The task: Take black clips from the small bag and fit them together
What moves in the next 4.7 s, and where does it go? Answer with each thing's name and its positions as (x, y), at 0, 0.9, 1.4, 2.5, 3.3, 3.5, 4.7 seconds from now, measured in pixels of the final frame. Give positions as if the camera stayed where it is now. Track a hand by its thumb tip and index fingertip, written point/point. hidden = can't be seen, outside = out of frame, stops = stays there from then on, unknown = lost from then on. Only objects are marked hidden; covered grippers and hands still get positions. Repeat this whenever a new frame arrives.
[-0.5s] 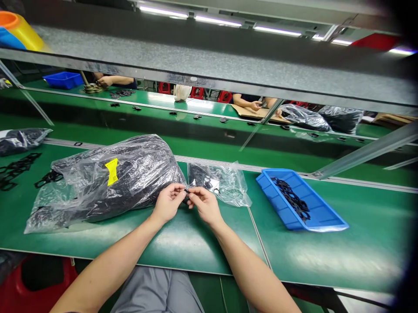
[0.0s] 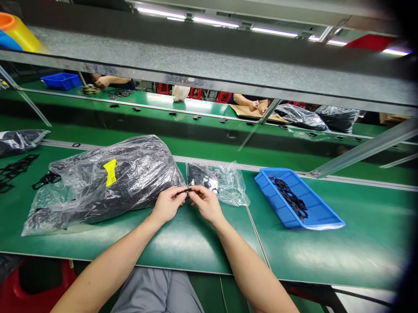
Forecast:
black plastic clip assembly: (187, 192) (187, 192) (235, 167) hidden hidden hidden hidden
small black clip insert: hidden hidden hidden hidden (217, 188) (218, 187) (223, 178)
left hand: (186, 194)/(188, 189) (186, 194)/(185, 185) (186, 193)/(185, 188) (189, 200)/(189, 197) (152, 218)/(157, 212) (58, 204)/(63, 196) (31, 182)/(31, 179)
right hand: (189, 194)/(187, 189) (190, 193)/(190, 189) (239, 171)/(239, 172) (208, 190)/(204, 183) (215, 187)/(216, 187) (218, 184)/(219, 186) (223, 177)/(222, 178)

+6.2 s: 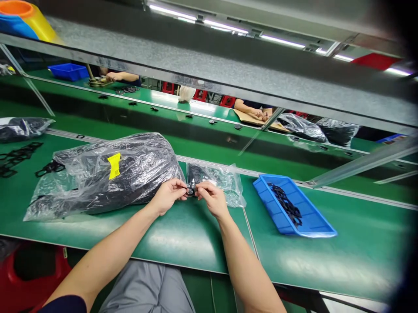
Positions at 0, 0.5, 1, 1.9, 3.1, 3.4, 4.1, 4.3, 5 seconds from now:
small black clip insert: (195, 190) (192, 190) (191, 191) (190, 197) (190, 194) (189, 193) (189, 189) stops
right hand: (198, 189)/(196, 188) (194, 191)/(196, 189) (194, 192)/(195, 192) (194, 195)/(193, 196) (192, 193)/(192, 194) (194, 191)/(193, 192) (190, 193)/(193, 190) stops

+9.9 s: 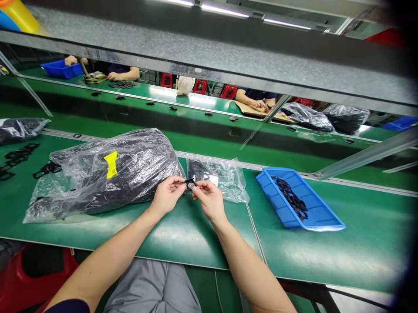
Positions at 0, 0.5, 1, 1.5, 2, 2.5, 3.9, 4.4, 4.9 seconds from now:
left hand: (185, 186)/(185, 182) (185, 186)/(184, 184) (182, 187)/(181, 187) (180, 187)/(180, 187) (185, 185)/(185, 185) (186, 188)/(188, 187) (186, 189)/(187, 190) (187, 188)/(184, 186) (187, 189)/(188, 182)
right hand: (192, 188)/(196, 185) (187, 192)/(191, 188) (184, 195)/(188, 188) (185, 193)/(188, 188) (187, 191)/(190, 186) (190, 191)/(187, 191) (193, 190)/(192, 188) (191, 191)/(190, 189) (188, 190)/(190, 187)

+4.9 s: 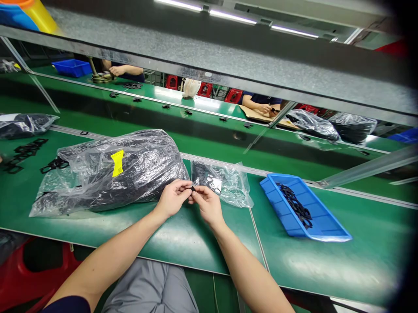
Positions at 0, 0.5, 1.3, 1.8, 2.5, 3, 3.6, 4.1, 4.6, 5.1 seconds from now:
left hand: (191, 190)/(192, 183) (188, 188)/(190, 185) (191, 191)/(194, 189) (192, 191)/(194, 190) (192, 192)/(196, 192) (189, 190)/(191, 186) (189, 189)/(190, 189) (190, 190)/(190, 189) (190, 189)/(189, 189) (191, 189)/(190, 185)

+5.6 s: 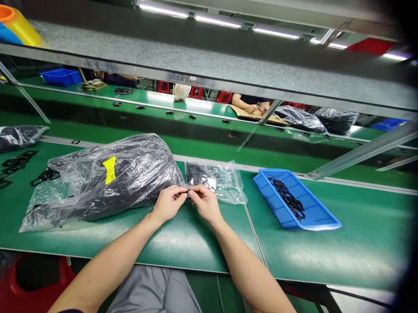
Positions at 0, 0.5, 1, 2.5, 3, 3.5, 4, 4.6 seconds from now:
black plastic clip frame: (187, 191) (188, 189) (243, 168) hidden hidden hidden hidden hidden
small black clip insert: (188, 191) (189, 189) (243, 168) hidden hidden hidden hidden hidden
small black clip insert: hidden hidden hidden hidden (216, 183) (226, 178) (217, 181) (215, 182)
left hand: (187, 194)/(190, 192) (188, 192)/(187, 193) (190, 195)/(189, 196) (193, 208)/(196, 203) (193, 208)/(196, 204) (192, 208)/(196, 205) (156, 201)/(159, 194) (88, 188)/(81, 192)
right hand: (190, 191)/(188, 191) (192, 190)/(191, 187) (243, 171)/(245, 173) (200, 190)/(198, 183) (215, 184)/(212, 182) (225, 177)/(223, 174) (215, 180)/(216, 176) (213, 180)/(213, 177)

